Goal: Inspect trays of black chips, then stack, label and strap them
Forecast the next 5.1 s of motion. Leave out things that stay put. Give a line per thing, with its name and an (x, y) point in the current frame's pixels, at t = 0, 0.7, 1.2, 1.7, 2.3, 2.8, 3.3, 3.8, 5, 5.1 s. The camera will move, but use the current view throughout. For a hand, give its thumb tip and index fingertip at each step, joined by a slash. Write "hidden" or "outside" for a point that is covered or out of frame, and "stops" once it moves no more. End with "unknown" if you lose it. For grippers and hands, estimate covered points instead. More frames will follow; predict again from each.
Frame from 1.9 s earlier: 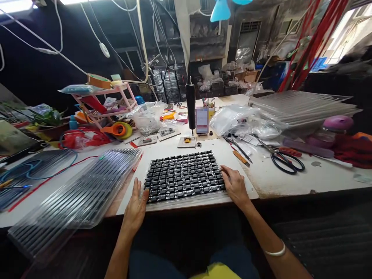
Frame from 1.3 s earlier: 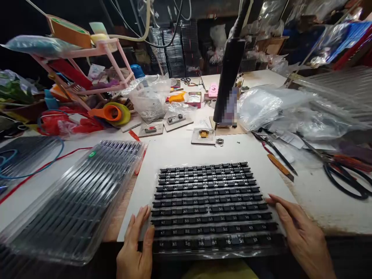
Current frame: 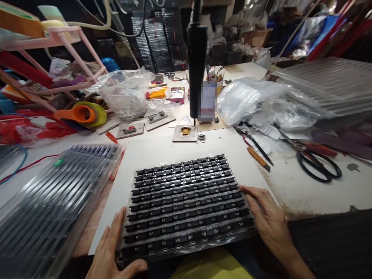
tray of black chips: (186, 203) (186, 197) (187, 197) (186, 196) (188, 196) (189, 195) (187, 201) (185, 202) (189, 198) (189, 198)
left hand: (141, 250)/(121, 211) (143, 235)/(124, 203) (144, 236)/(124, 206) (144, 235)/(124, 206) (144, 237)/(130, 208) (141, 242)/(124, 215) (141, 243)/(121, 219) (140, 244)/(120, 220) unknown
right hand: (249, 198)/(242, 188) (234, 231)/(240, 192) (235, 229)/(245, 190) (236, 224)/(250, 191) (237, 226)/(246, 189) (238, 230)/(244, 191) (237, 228)/(240, 192) (238, 227)/(240, 191) (248, 201)/(245, 176) (246, 203)/(243, 178)

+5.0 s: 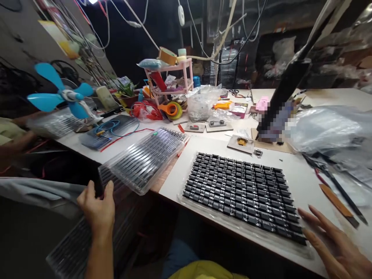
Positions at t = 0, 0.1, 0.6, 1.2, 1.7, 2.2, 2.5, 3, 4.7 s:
tray of black chips: (239, 192) (239, 192) (239, 192) (235, 187) (235, 186) (238, 189) (237, 188) (235, 191) (239, 188)
clear plastic tray lid: (142, 159) (143, 159) (175, 151) (227, 183) (225, 183) (236, 189) (235, 189) (236, 189) (235, 185)
right hand: (308, 231)/(310, 206) (304, 231)/(305, 206) (332, 228)/(322, 198) (305, 208)/(298, 196) (300, 198)/(295, 187) (298, 199)/(295, 188) (292, 192)/(286, 179) (255, 170)/(249, 173) (300, 198)/(297, 189)

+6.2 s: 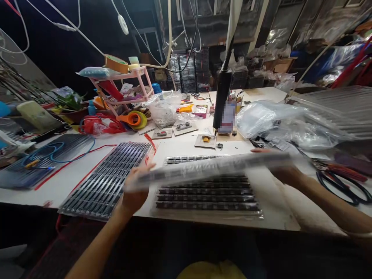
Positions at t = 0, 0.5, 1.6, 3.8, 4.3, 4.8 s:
tray of black chips: (209, 169) (207, 177) (204, 177) (196, 177) (193, 178) (193, 182)
clear plastic tray lid: (209, 170) (207, 180) (204, 178) (199, 177) (196, 177) (195, 181)
left hand: (150, 175)/(155, 169) (164, 163)/(162, 170) (169, 197)/(172, 193) unknown
right hand: (260, 160)/(253, 157) (243, 164)/(247, 169) (224, 192)/(217, 185) (248, 172)/(246, 163) (246, 170)/(243, 163) (244, 170)/(244, 162)

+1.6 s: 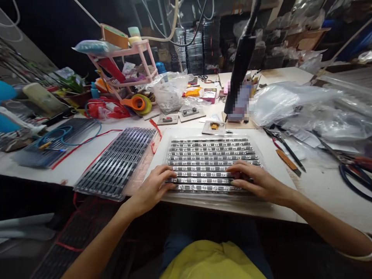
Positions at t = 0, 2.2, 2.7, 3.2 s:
tray of black chips: (212, 164) (201, 164) (198, 165) (199, 169)
clear plastic tray lid: (212, 166) (206, 164) (203, 164) (201, 168)
right hand: (233, 180)/(225, 173) (259, 161)/(257, 152) (257, 159)/(254, 152) (255, 159)/(255, 151)

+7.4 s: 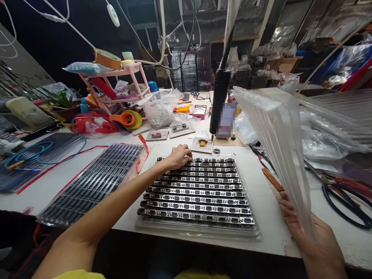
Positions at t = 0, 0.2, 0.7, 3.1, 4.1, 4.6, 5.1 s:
tray of black chips: (196, 191) (196, 191) (196, 191) (196, 191) (196, 191) (190, 188) (210, 214)
clear plastic tray lid: (274, 153) (276, 152) (276, 152) (257, 178) (197, 186) (191, 186) (210, 212)
left hand: (193, 158)/(191, 160) (192, 156)/(192, 156) (207, 165)/(207, 167) (179, 160)/(178, 156) (145, 179)/(147, 169) (150, 183)/(153, 172) (146, 246)/(153, 217)

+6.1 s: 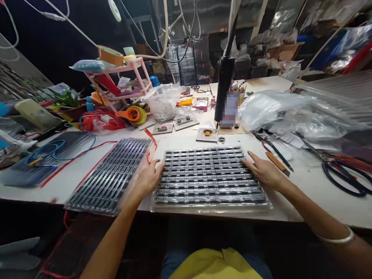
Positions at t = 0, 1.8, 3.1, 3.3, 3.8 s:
clear plastic tray lid: (208, 175) (114, 174) stops
flat orange-brown tool: (277, 162) (277, 162) (269, 156) (272, 157) (232, 146)
left hand: (164, 166)/(161, 165) (163, 200)/(156, 176) (204, 217)/(229, 208) (200, 192)/(211, 187) (226, 188)/(226, 176)
right hand: (242, 161)/(247, 154) (271, 182)/(266, 172) (270, 157)/(273, 155) (273, 161)/(273, 160) (233, 143)/(233, 138)

